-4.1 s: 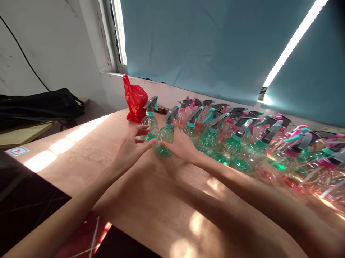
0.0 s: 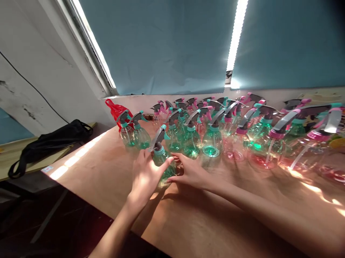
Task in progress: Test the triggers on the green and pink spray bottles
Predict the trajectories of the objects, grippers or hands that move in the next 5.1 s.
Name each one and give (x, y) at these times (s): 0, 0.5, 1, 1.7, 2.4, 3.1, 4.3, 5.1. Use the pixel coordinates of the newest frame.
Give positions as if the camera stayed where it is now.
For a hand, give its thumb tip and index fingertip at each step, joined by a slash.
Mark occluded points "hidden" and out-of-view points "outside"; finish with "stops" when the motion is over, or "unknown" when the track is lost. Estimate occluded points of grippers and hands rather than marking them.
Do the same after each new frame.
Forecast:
green spray bottle with grey head: (163, 161) (204, 169) (207, 167) (211, 162) (214, 160) (207, 171) (194, 189) (193, 188)
left hand: (173, 158)/(161, 155) (208, 169)/(196, 164) (219, 163)/(209, 143) (219, 150)/(224, 135) (220, 149)/(225, 140) (217, 155)/(219, 144) (201, 174)/(205, 155) (200, 177)/(199, 149)
right hand: (168, 182)/(171, 155) (202, 191)/(202, 157) (205, 193)/(205, 158) (213, 190)/(212, 158) (219, 195)/(216, 166) (220, 195)/(216, 168) (220, 195)/(217, 170) (230, 209)/(223, 186)

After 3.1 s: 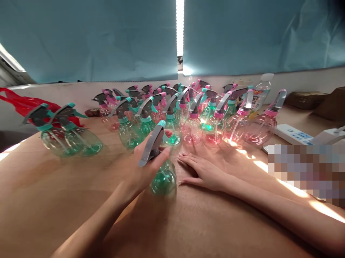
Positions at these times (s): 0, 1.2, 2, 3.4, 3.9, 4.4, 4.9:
green spray bottle with grey head: (161, 168) (146, 194) (144, 194) stops
left hand: (169, 147)/(171, 135) (154, 173)/(156, 151) (153, 177)/(148, 146) (153, 177)/(157, 155) (154, 182)/(150, 150) (154, 180)/(147, 148) (153, 177)/(151, 148)
right hand: (181, 184)/(177, 159) (181, 184)/(178, 160) (190, 194)/(184, 174) (197, 211)/(189, 185) (196, 209)/(189, 184) (197, 208)/(192, 185) (197, 210)/(192, 186)

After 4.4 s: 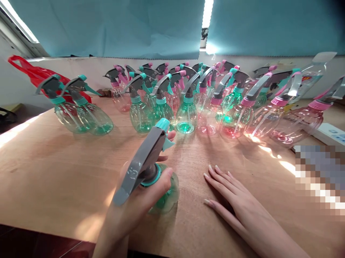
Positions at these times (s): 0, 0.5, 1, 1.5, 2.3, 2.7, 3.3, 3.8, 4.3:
left hand: (168, 166)/(163, 129) (168, 163)/(167, 130) (168, 165)/(167, 132) (168, 164)/(167, 134) (167, 166)/(167, 134) (168, 166)/(160, 132) (168, 166)/(166, 132) (169, 165)/(160, 131) (166, 166)/(168, 139)

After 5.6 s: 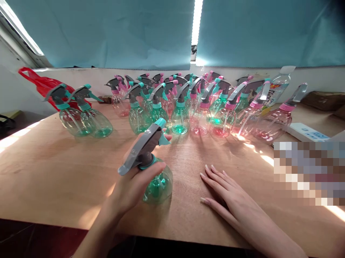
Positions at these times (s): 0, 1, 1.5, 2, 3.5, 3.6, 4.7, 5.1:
green spray bottle with grey head: (154, 172) (112, 164) (108, 134) (117, 122) (115, 117) stops
green spray bottle with grey head: (138, 115) (138, 115) (138, 115) (136, 118) (139, 161) (142, 165) (157, 159) (167, 150)
left hand: (163, 157)/(168, 135) (118, 145)/(117, 131) (109, 118)/(108, 113) (118, 108)/(116, 105) (130, 168)/(120, 144) (142, 170)/(129, 141) (167, 143)/(170, 127) (176, 136)/(183, 118)
right hand: (204, 200)/(200, 175) (181, 178)/(179, 167) (130, 122)/(138, 110) (123, 114)/(133, 110) (129, 154)/(137, 149) (130, 161)/(138, 154) (189, 159)/(182, 157) (196, 163)/(191, 150)

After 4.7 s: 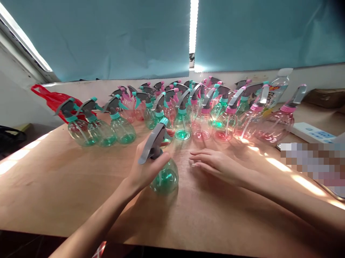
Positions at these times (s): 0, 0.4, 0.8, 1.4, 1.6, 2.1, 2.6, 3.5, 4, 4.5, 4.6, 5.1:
green spray bottle with grey head: (163, 166) (172, 158) (175, 156) (180, 147) stops
left hand: (172, 151)/(174, 135) (180, 143)/(186, 126) (180, 140)/(186, 132) (186, 133)/(191, 120) (186, 133)/(191, 118) (186, 134)/(192, 120) (185, 134)/(191, 121) (186, 133)/(191, 120) (184, 135)/(188, 130) (185, 133)/(191, 120) stops
right hand: (195, 165)/(187, 163) (202, 168)/(195, 155) (202, 168)/(195, 154) stops

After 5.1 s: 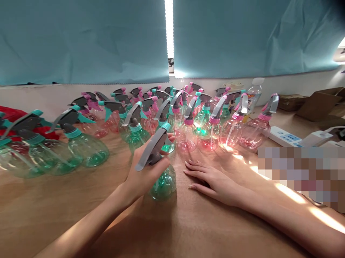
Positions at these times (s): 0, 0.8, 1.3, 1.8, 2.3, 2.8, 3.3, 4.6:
left hand: (168, 157)/(175, 139) (167, 158)/(174, 142) (167, 160)/(173, 148) (166, 161)/(169, 155) (165, 156)/(171, 140) (166, 157)/(170, 134) (166, 156)/(169, 133) (166, 158)/(173, 143)

